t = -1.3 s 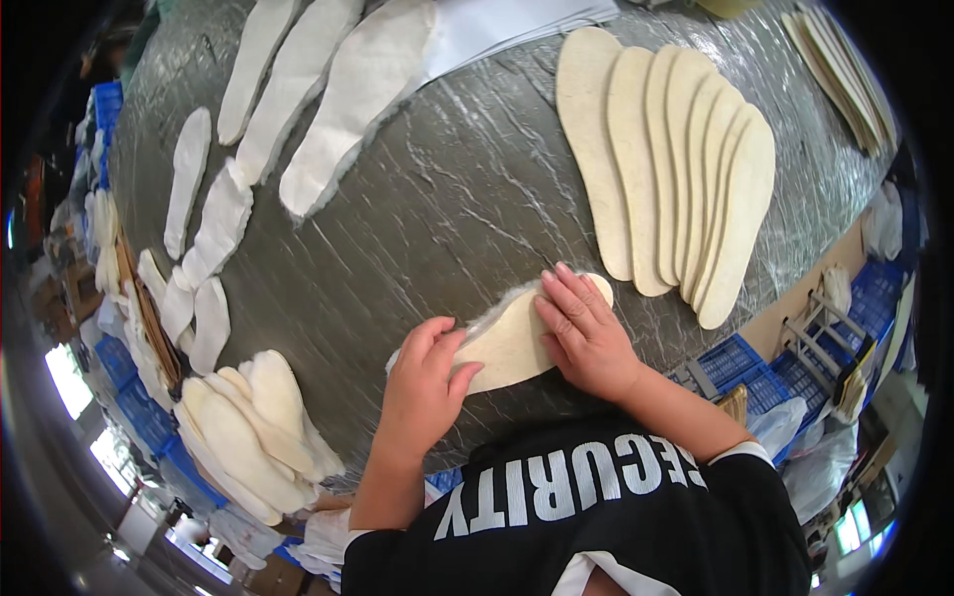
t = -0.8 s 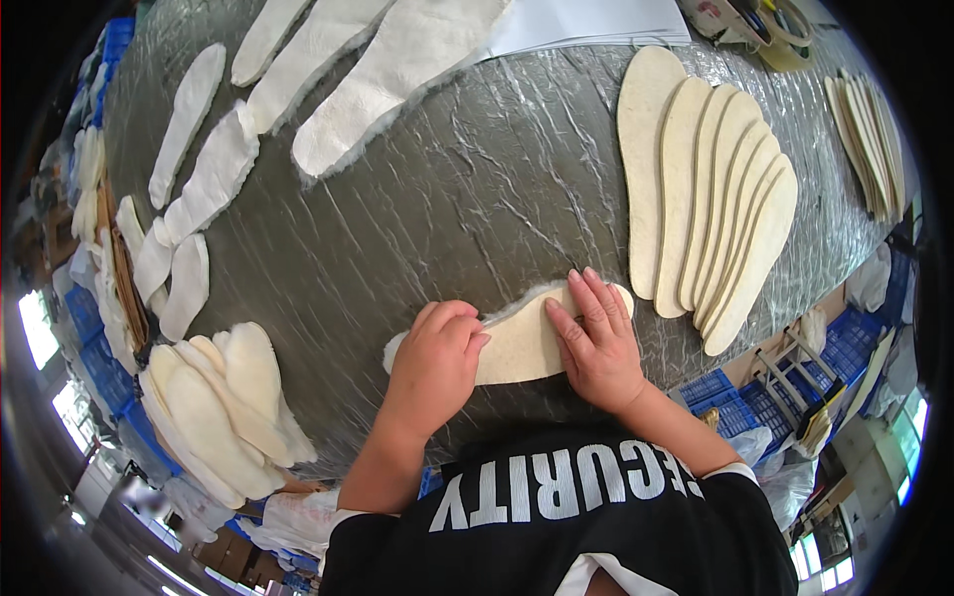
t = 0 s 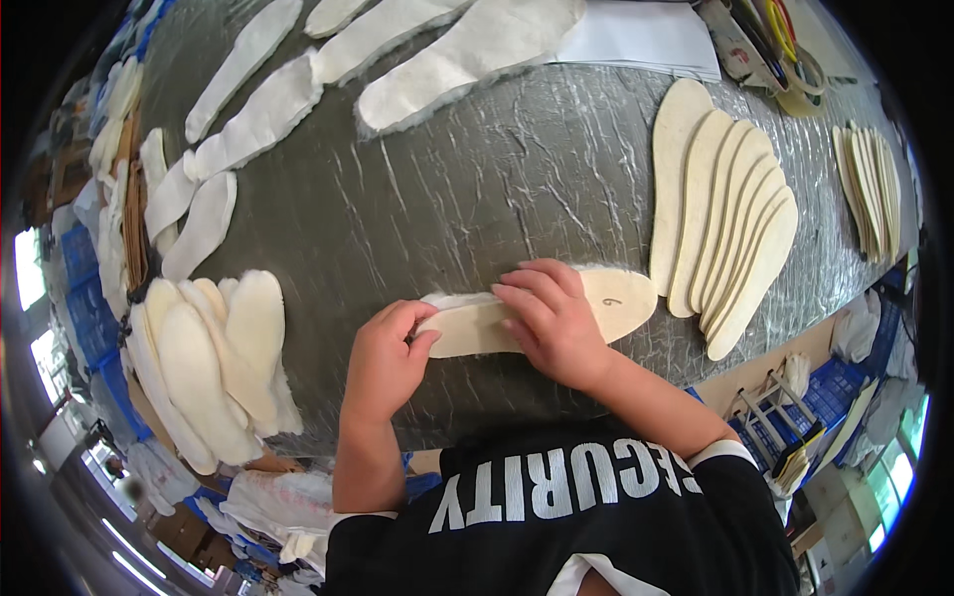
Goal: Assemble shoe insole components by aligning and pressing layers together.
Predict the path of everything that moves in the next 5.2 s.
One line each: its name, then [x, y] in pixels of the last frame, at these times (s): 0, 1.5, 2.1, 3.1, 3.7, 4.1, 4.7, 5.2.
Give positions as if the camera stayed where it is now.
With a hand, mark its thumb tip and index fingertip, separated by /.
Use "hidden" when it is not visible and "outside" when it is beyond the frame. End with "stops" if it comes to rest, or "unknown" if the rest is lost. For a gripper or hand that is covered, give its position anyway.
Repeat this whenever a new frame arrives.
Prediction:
cream felt insole marked 6: [522, 317] [553, 348] [549, 361] [549, 381] [556, 383] [556, 387] [547, 389] [536, 393]
white fleece insole layer: [474, 301] [492, 342] [496, 350] [507, 376] [510, 383] [504, 400] [513, 404] [498, 415]
left hand: [429, 333]/[427, 316] [452, 333]/[459, 336] [461, 368]/[470, 354] [491, 402]/[498, 401] [509, 427]/[492, 419] [512, 444]/[490, 405] [498, 442]/[487, 435] [479, 439]/[468, 431]
right hand: [508, 326]/[499, 288] [502, 387]/[500, 376] [513, 382]/[513, 375] [528, 378]/[532, 369] [527, 401]/[533, 392] [515, 415]/[517, 403] [531, 430]/[512, 385] [518, 427]/[516, 407]

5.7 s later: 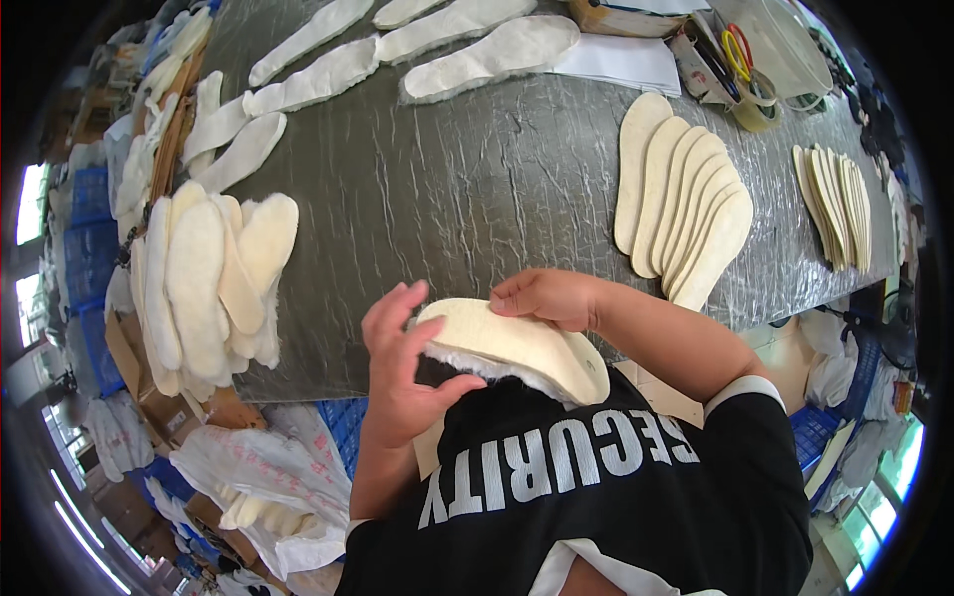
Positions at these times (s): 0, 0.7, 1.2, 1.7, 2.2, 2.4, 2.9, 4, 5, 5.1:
cream felt insole marked 6: [514, 340] [538, 352] [533, 346] [512, 329] hidden hidden hidden hidden hidden hidden
white fleece insole layer: [499, 370] [541, 369] [542, 358] [524, 345] [507, 306] [512, 303] [315, 251] [199, 285] stops
white fleece insole layer: [313, 79] [313, 79] [313, 79] [313, 79] [313, 79] [313, 79] [313, 79] [372, 135] [512, 291] [512, 289]
left hand: [483, 382]/[439, 317] [491, 362]/[493, 339] [472, 358]/[469, 351] [487, 341]/[480, 334] [505, 328]/[482, 268] [511, 324]/[485, 270] [280, 323]/[261, 313] [386, 178]/[384, 171] [431, 340]/[430, 333] [432, 340]/[432, 334]
right hand: [486, 305]/[483, 324] [480, 329]/[472, 347] [523, 336]/[512, 344] [529, 339]/[529, 321] [502, 344]/[497, 269] [510, 340]/[507, 266] [657, 259]/[658, 246] [601, 317]/[605, 308] [523, 344]/[500, 330] [504, 341]/[475, 328]

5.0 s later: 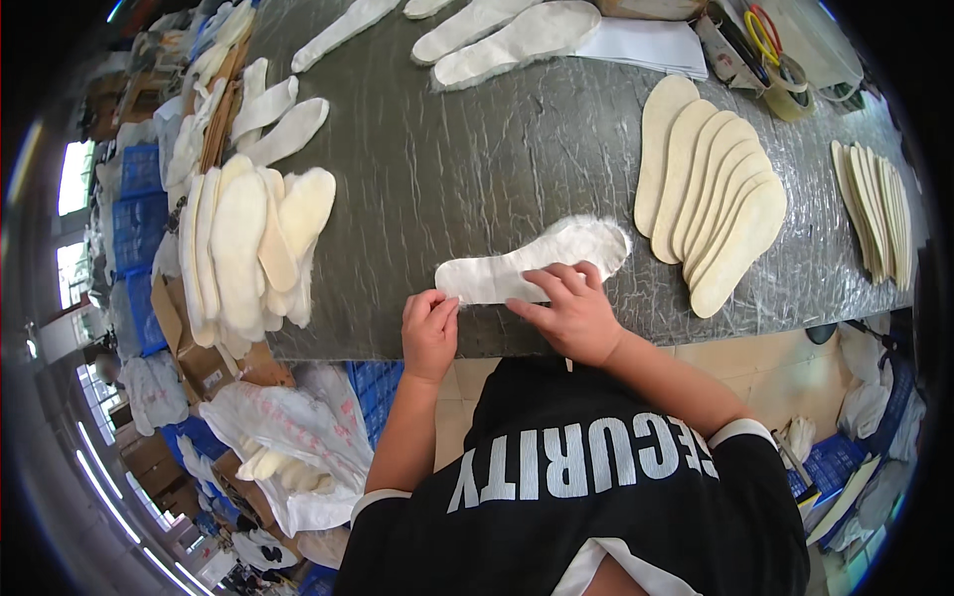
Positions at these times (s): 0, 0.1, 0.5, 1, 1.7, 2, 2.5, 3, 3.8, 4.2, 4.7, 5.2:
white fleece insole layer: [529, 265] [530, 264] [531, 262] [532, 262] [504, 270] [500, 271] [496, 273] [492, 267] [498, 277] [487, 281] [478, 284] [493, 302]
left hand: [453, 310]/[453, 303] [454, 311]/[454, 304] [460, 301]/[455, 299] [454, 305]/[444, 304] [445, 274]/[430, 267] [439, 263]/[433, 260] [461, 262]/[463, 258] [446, 269]/[444, 265] [449, 265]/[456, 263] [457, 284]/[454, 280] [461, 292]/[456, 296] [430, 296]/[418, 285]
right hand: [539, 319]/[516, 303] [520, 315]/[493, 300] [516, 302]/[484, 288] [516, 299]/[488, 286] [455, 260]/[456, 250] [463, 240]/[465, 245] [475, 236]/[467, 243] [478, 233]/[466, 242] [488, 245]/[472, 254] [483, 256]/[466, 263] [473, 280]/[473, 286] [506, 240]/[480, 242]

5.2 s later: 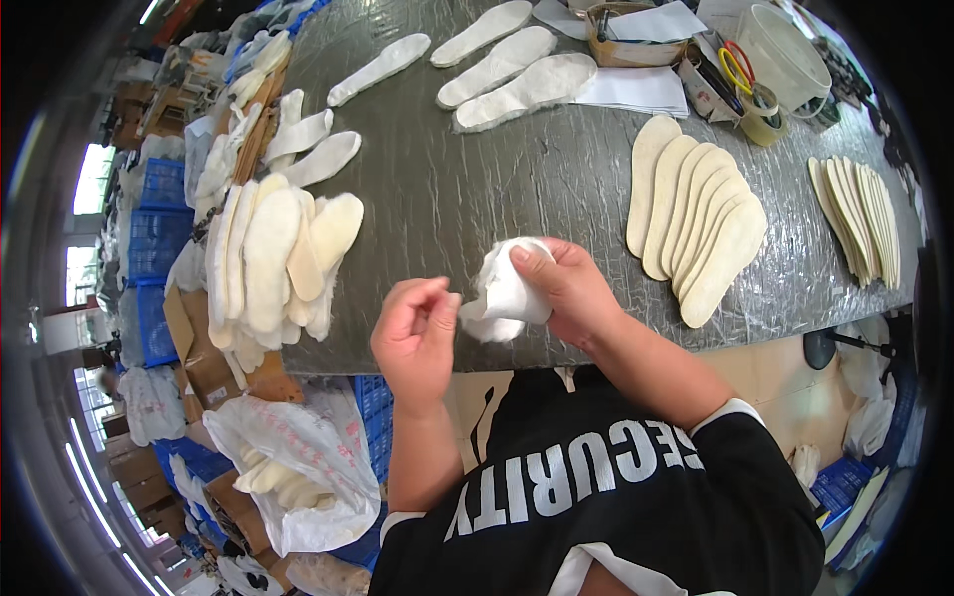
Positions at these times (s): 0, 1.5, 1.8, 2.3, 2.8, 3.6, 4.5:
white fleece insole layer: [507, 288] [549, 284] [543, 302] [559, 269] [501, 262] [543, 297] [522, 163]
cream felt insole marked 6: [726, 262] [726, 262] [726, 262] [726, 262] [726, 262] [724, 253] [712, 210]
left hand: [451, 295]/[441, 286] [547, 301]/[545, 318] [542, 307]/[553, 324] [594, 298]/[562, 315] [453, 249]/[483, 231] [571, 325]/[580, 309] [671, 175]/[713, 224]
right hand: [516, 249]/[494, 254] [614, 309]/[592, 302] [595, 281]/[578, 300] [610, 264]/[594, 282] [584, 291]/[572, 274] [670, 314]/[711, 270] [682, 326]/[682, 287]

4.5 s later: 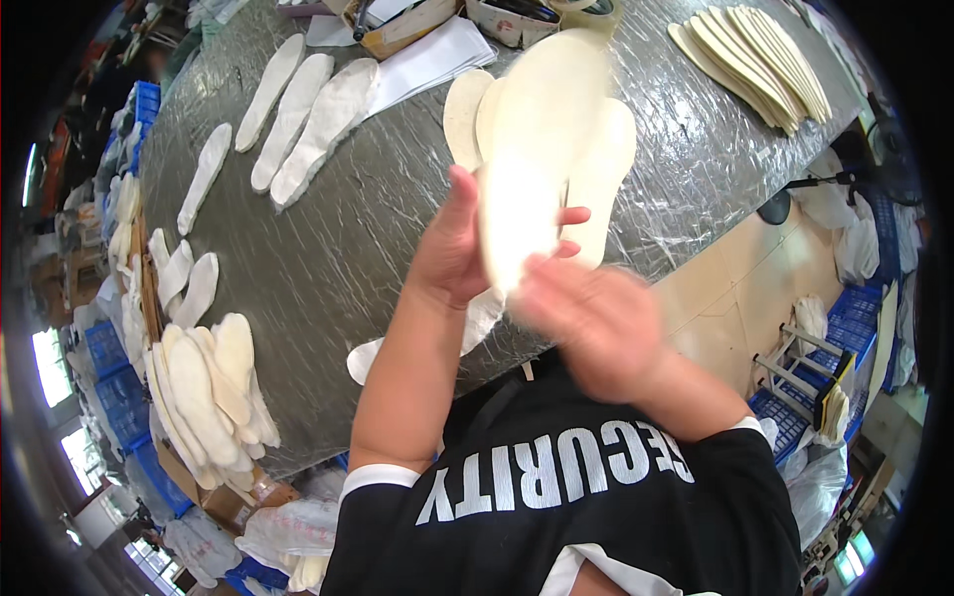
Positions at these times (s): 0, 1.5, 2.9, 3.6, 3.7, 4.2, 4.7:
cream felt insole marked 6: [534, 164] [264, 347] [341, 360] [426, 337] stops
white fleece insole layer: [325, 130] [325, 130] [436, 338] [467, 339] [466, 340] stops
left hand: [445, 164]/[556, 171] [278, 384]/[286, 364] [374, 425]/[341, 396] [416, 411]/[400, 371] [416, 411]/[400, 371] [414, 405]/[398, 365] [414, 403]/[401, 362]
right hand: [548, 326]/[516, 292] [411, 136]/[404, 139] [474, 312]/[466, 287] [482, 304]/[461, 294] stops

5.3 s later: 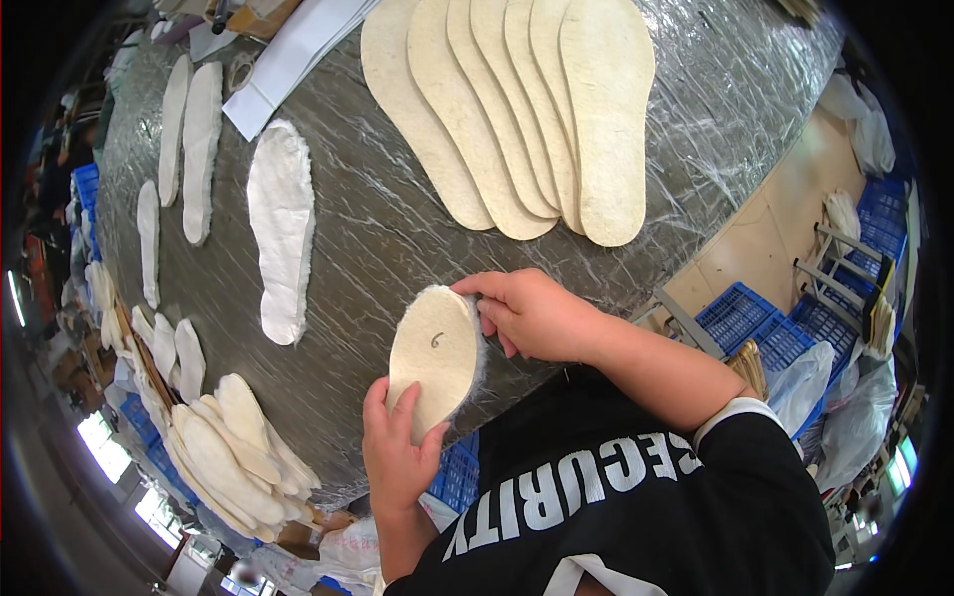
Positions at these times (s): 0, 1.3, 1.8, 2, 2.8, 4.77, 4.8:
cream felt insole marked 6: [434, 362] [459, 373] [440, 376] [446, 379] [443, 387] [423, 373] [423, 372]
white fleece insole layer: [479, 352] [466, 348] [465, 345] [464, 355] [456, 358] [412, 338] [412, 338]
left hand: [437, 431]/[412, 390] [469, 431]/[434, 392] [435, 397]/[418, 378] [426, 400]/[403, 380] [405, 407]/[389, 409] [372, 405]/[374, 400] [371, 405]/[373, 400]
right hand: [483, 309]/[454, 294] [497, 308]/[499, 297] [472, 396]/[431, 366] [489, 417]/[439, 366] [449, 352]/[439, 344] [392, 364]/[391, 354] [392, 363]/[391, 353]

